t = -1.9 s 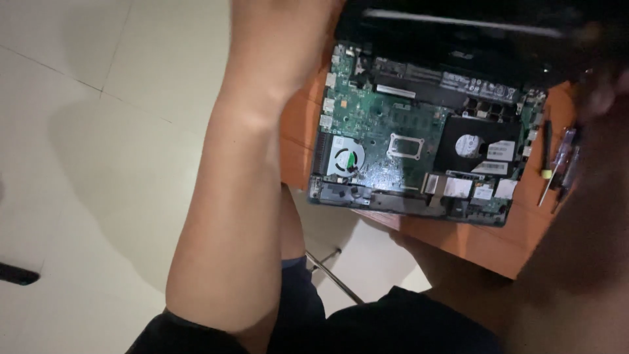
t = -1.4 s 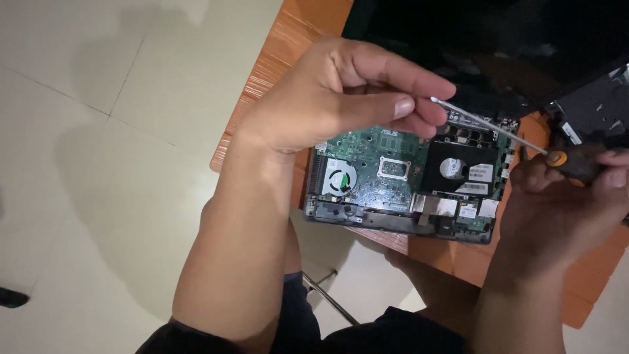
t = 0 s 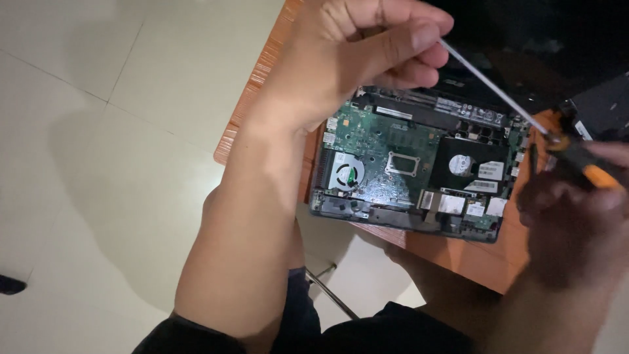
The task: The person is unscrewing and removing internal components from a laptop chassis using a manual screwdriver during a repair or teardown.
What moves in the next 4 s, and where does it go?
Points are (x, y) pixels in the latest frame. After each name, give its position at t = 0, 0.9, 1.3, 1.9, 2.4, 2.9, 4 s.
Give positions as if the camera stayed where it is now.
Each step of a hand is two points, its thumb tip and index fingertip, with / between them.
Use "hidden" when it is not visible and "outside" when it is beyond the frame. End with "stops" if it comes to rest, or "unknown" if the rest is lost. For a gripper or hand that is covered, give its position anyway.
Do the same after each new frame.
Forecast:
black and orange screwdriver: (552, 140) (456, 121) (460, 117) (455, 108) (449, 115) (419, 129) (425, 68)
right hand: (587, 186)/(577, 156) (478, 103)/(471, 113) (482, 88)/(492, 102) (480, 85)/(477, 109) (474, 95)/(475, 114) (429, 114)/(418, 140) unknown

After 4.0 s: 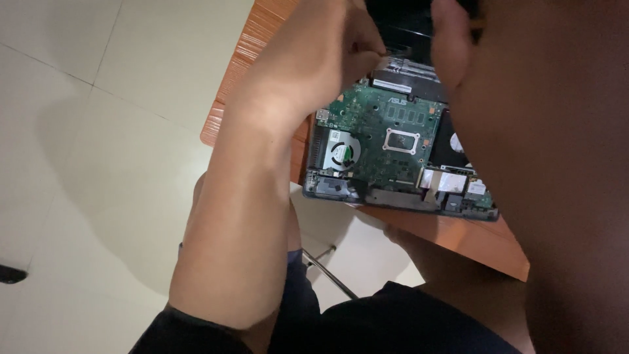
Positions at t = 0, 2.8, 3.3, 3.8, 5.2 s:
black and orange screwdriver: (429, 38) (413, 106) (436, 111) (458, 115) (516, 201)
left hand: (376, 62)/(366, 80) (315, 47)/(324, 49) (313, 49)/(322, 51) (318, 39)/(326, 43) (547, 133)/(553, 131)

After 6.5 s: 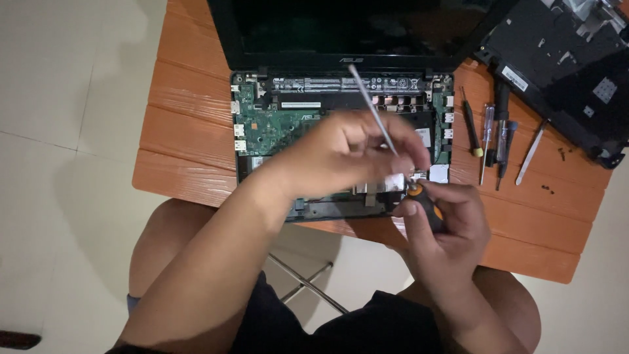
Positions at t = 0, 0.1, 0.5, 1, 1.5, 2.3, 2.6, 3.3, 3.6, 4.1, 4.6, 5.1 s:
black and orange screwdriver: (411, 183) (397, 185) (363, 173) (464, 164) (525, 141) (309, 108) (309, 103) (324, 108) (356, 103) (362, 121) (350, 129) (345, 140)
left hand: (406, 162)/(416, 160) (372, 109)/(368, 140) (291, 57)/(311, 112) (352, 87)/(393, 104) (368, 107)/(391, 142) (232, 57)/(243, 82) (248, 67)/(253, 90) (242, 95)/(255, 100) (239, 102)/(259, 96) (243, 113)/(266, 95) (242, 113)/(264, 95) (236, 109)/(258, 95)
right hand: (408, 201)/(422, 192) (399, 202)/(403, 187) (389, 203)/(372, 204) (488, 185)/(508, 176) (543, 170)/(539, 168) (335, 109)/(360, 95) (333, 105)/(354, 89) (348, 111)/(371, 101) (381, 104)/(400, 101) (380, 126)/(389, 129) (365, 139)/(371, 129) (361, 153)/(365, 139)

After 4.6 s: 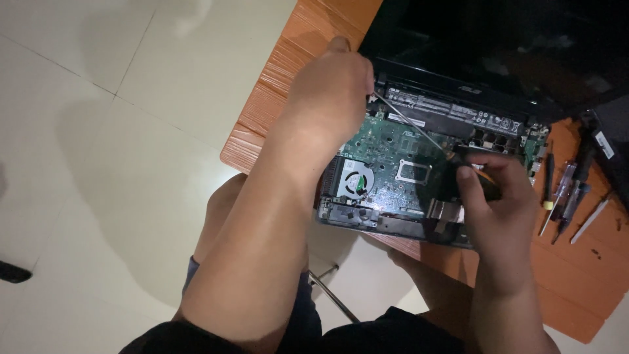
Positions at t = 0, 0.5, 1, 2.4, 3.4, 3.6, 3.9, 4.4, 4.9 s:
black and orange screwdriver: (450, 155) (453, 167) (448, 166) (424, 152) (429, 143) (431, 142) (426, 141) (443, 124) (441, 153)
left hand: (337, 109)/(365, 98) (337, 105)/(362, 97) (341, 98)/(364, 93) (338, 103)/(364, 87) (343, 79)/(357, 15) (349, 88)/(370, 45) (342, 89)/(369, 25) (341, 86)/(368, 29) (344, 84)/(368, 28)
right hand: (467, 170)/(472, 161) (471, 185)/(474, 172) (469, 181)/(471, 170) (450, 203)/(431, 149) (461, 175)/(435, 143) (459, 175)/(434, 140) (458, 176)/(433, 139) (503, 179)/(454, 119) (462, 170)/(436, 142)

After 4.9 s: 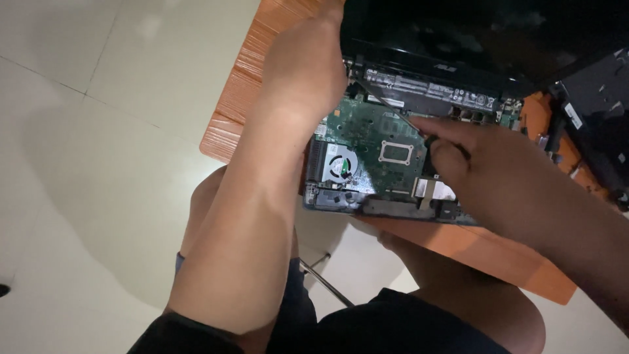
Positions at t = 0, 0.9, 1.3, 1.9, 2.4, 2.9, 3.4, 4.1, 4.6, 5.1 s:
black and orange screwdriver: (418, 131) (466, 122) (451, 168) (422, 160) (451, 147) (433, 135) (472, 118) (471, 131) (442, 130) (428, 124)
left hand: (318, 68)/(339, 9) (341, 64)/(337, 37) (351, 72)/(335, 37) (347, 66)/(333, 43) (365, 40)/(358, 51) (346, 58)/(354, 69) (367, 55)/(384, 68) (363, 28)/(384, 34) (361, 50)/(372, 46) (362, 51)/(372, 47)
right hand: (438, 145)/(412, 120) (481, 144)/(460, 112) (455, 184)/(451, 169) (429, 182)/(433, 161) (463, 163)/(476, 149) (442, 155)/(456, 136) (513, 131)/(510, 125) (502, 154)/(511, 143) (467, 152)/(486, 140) (448, 147)/(472, 133)

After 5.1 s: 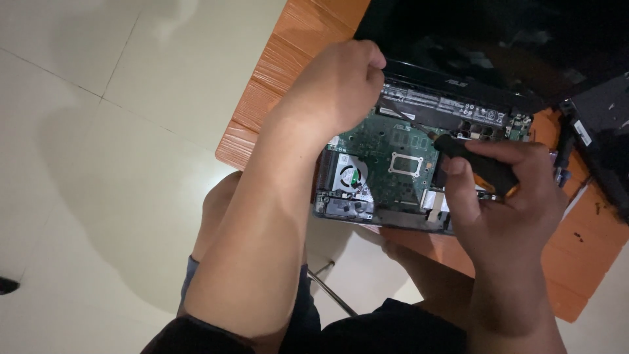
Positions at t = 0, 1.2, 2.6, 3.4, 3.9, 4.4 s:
black and orange screwdriver: (436, 139) (436, 141) (428, 148) (419, 149) (411, 150) (418, 122)
left hand: (373, 66)/(382, 62) (371, 67)/(382, 68) (373, 66)/(382, 65) (372, 66)/(384, 69) (368, 69)/(378, 86) (365, 74)/(374, 97)
right hand: (455, 162)/(479, 148) (455, 162)/(480, 150) (439, 175)/(461, 166) (427, 179)/(448, 165) (416, 179)/(434, 172) (438, 132)/(446, 150)

